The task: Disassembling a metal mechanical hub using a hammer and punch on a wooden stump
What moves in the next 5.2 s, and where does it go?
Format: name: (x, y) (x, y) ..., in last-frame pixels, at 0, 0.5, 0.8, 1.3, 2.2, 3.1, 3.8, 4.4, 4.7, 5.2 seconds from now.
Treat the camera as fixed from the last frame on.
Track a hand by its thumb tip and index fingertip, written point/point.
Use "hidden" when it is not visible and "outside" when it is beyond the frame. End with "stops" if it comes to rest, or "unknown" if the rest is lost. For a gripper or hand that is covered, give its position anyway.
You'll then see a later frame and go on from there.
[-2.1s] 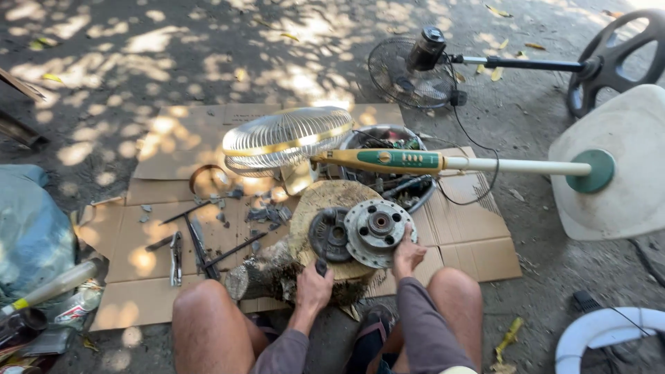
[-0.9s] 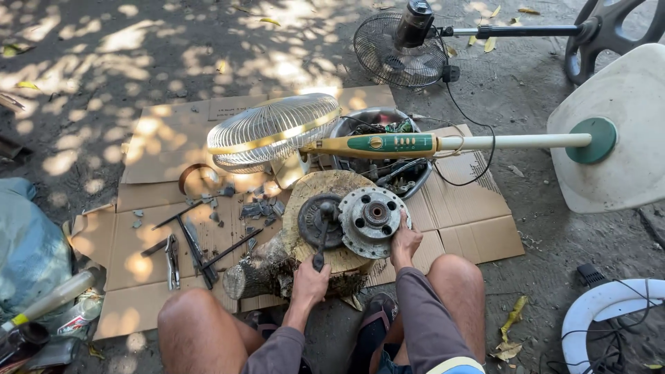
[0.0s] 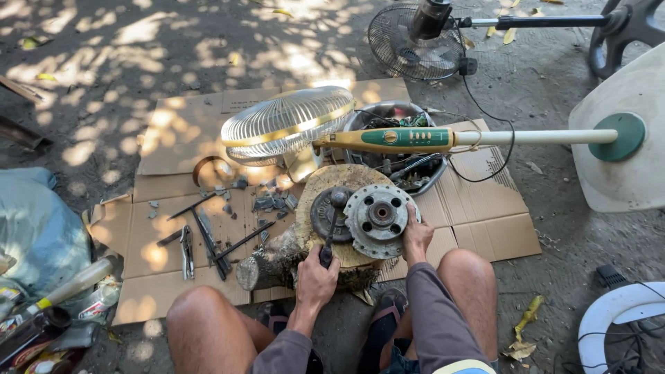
ball-peen hammer: (334, 223) (330, 206) (119, 227) (330, 236) (334, 225) (289, 187) (289, 180) (317, 213) (113, 215) (330, 232)
left hand: (335, 256)/(333, 251) (338, 244)/(339, 239) (294, 202)/(280, 198) (333, 261)/(331, 266) (333, 248)/(331, 252) (327, 215)/(323, 215) (317, 208)/(317, 218) (329, 242)/(315, 234) (290, 187)/(275, 186) (329, 259)/(324, 260)

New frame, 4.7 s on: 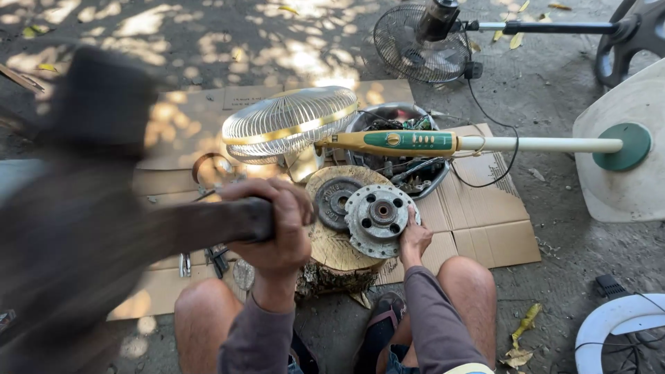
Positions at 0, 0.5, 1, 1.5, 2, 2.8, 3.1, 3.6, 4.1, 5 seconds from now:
ball-peen hammer: (109, 218) (329, 235) (337, 202) (332, 219) (324, 219) (319, 233) (326, 235) (323, 235) (338, 229) (315, 232)
silver metal wheel hub: (380, 218) (383, 222) (386, 217) (381, 217) (381, 218) (368, 213) (374, 203) (390, 220) (387, 221) (376, 223)
dark round weight plate: (340, 204) (340, 204) (341, 191) (338, 206) (334, 216) stops
left hand: (286, 192)/(272, 191) (327, 261)/(322, 262) (337, 236)/(333, 240) (338, 255)/(337, 261) (333, 251)/(331, 257) (324, 268)/(319, 271) (332, 271)/(327, 270) (331, 269)/(328, 269) (346, 264)/(343, 265) (328, 263)/(323, 264)
right hand: (405, 205)/(410, 216) (406, 210)/(409, 218) (410, 207)/(408, 220) (409, 207)/(406, 220) (408, 204)/(407, 217) (379, 200)/(388, 192) (391, 193)/(393, 193) (412, 204)/(417, 213) (409, 204)/(414, 213) (402, 201)/(409, 208)

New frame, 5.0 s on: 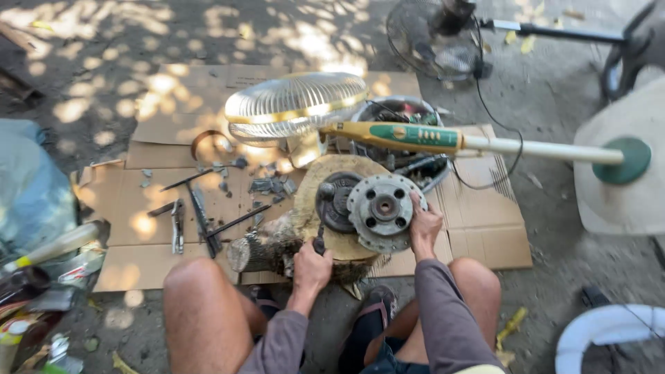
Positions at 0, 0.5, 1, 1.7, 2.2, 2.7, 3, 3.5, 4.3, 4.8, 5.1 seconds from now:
ball-peen hammer: (323, 216) (343, 212) (93, 220) (343, 177) (352, 199) (358, 171) (342, 185) (347, 216) (328, 223) (354, 214) (332, 181)
silver metal wheel hub: (384, 212) (393, 213) (391, 214) (396, 212) (397, 219) (398, 213) (397, 214) (397, 214) (395, 216) (401, 214) (400, 212)
dark round weight plate: (341, 202) (341, 202) (341, 202) (353, 194) (353, 203) (353, 193) (347, 203) stops
left hand: (334, 248)/(329, 248) (347, 245)/(344, 246) (250, 138)/(221, 143) (348, 208)/(344, 212) (346, 225)/(344, 228) (356, 205)/(353, 208) (347, 212)/(345, 216) (351, 249)/(349, 251) (340, 258)/(340, 259) (355, 250)/(352, 250) (348, 223)/(347, 222)
right hand: (413, 192)/(419, 200) (417, 195)/(420, 205) (420, 202)/(419, 208) (424, 201)/(428, 211) (422, 204)/(427, 212) (425, 202)/(429, 210) (423, 200)/(429, 208) (421, 196)/(426, 204) (421, 198)/(432, 207) (426, 199)/(433, 208) (426, 199)/(432, 208)

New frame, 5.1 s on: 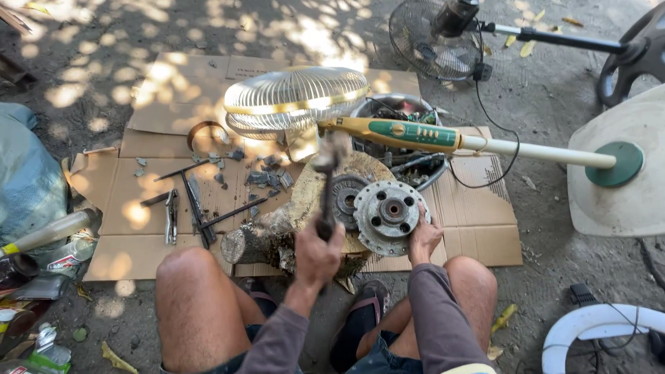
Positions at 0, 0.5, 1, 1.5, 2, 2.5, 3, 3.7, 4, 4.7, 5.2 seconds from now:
ball-peen hammer: (327, 185) (329, 210) (349, 181) (341, 189) (335, 208) (264, 155) (337, 230) (326, 217) (327, 203) (322, 206) (327, 218)
left hand: (342, 226)/(340, 226) (334, 233)/(333, 242) (346, 220)/(341, 221) (340, 222)/(335, 221) (339, 246)/(336, 247) (321, 204)/(314, 202) (336, 271)/(333, 271) (336, 247)/(330, 251) (334, 218)/(330, 211) (351, 226)/(350, 217) (321, 209)/(321, 209)
right hand: (415, 204)/(421, 213) (414, 204)/(421, 214) (417, 210)/(421, 219) (415, 206)/(419, 215) (410, 203)/(415, 218) (410, 203)/(415, 220) (411, 211)/(409, 224) (422, 210)/(420, 227) (423, 214)/(419, 228) (418, 215)/(417, 228) (378, 221)/(400, 195)

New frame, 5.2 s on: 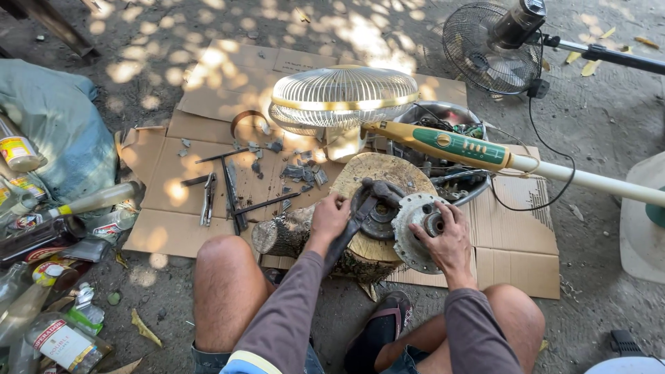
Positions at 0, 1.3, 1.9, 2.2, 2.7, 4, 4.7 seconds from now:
ball-peen hammer: (355, 216) (355, 217) (350, 209) (342, 209) (336, 202) (375, 213) (377, 183)
silver metal wheel hub: (426, 231) (429, 223) (400, 205) (424, 198) (398, 207) (419, 221) (415, 222)
left hand: (351, 206)/(350, 206) (358, 239)/(354, 240) (355, 237)/(349, 241) (349, 235)/(345, 236) (347, 235)/(340, 228) (369, 245)/(366, 238) (377, 213)/(376, 203)
right hand: (411, 226)/(436, 203) (418, 227)/(455, 201) (384, 224)/(429, 181) (415, 205)/(460, 186) (383, 223)/(416, 187) (400, 243)/(435, 199) (397, 239)/(426, 203)

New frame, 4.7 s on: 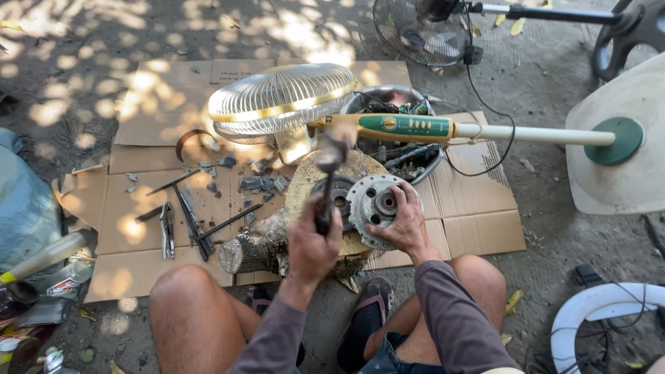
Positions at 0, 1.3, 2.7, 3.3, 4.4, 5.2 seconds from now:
ball-peen hammer: (328, 182) (334, 206) (291, 176) (309, 198) (131, 234) (299, 192)
left hand: (333, 212)/(331, 202) (332, 239)/(333, 234) (311, 210)/(309, 206) (317, 227)/(315, 226) (246, 184)/(228, 183) (311, 222)/(311, 221)
right hand: (366, 229)/(388, 189) (366, 229)/(381, 184) (360, 223)/(374, 177) stops

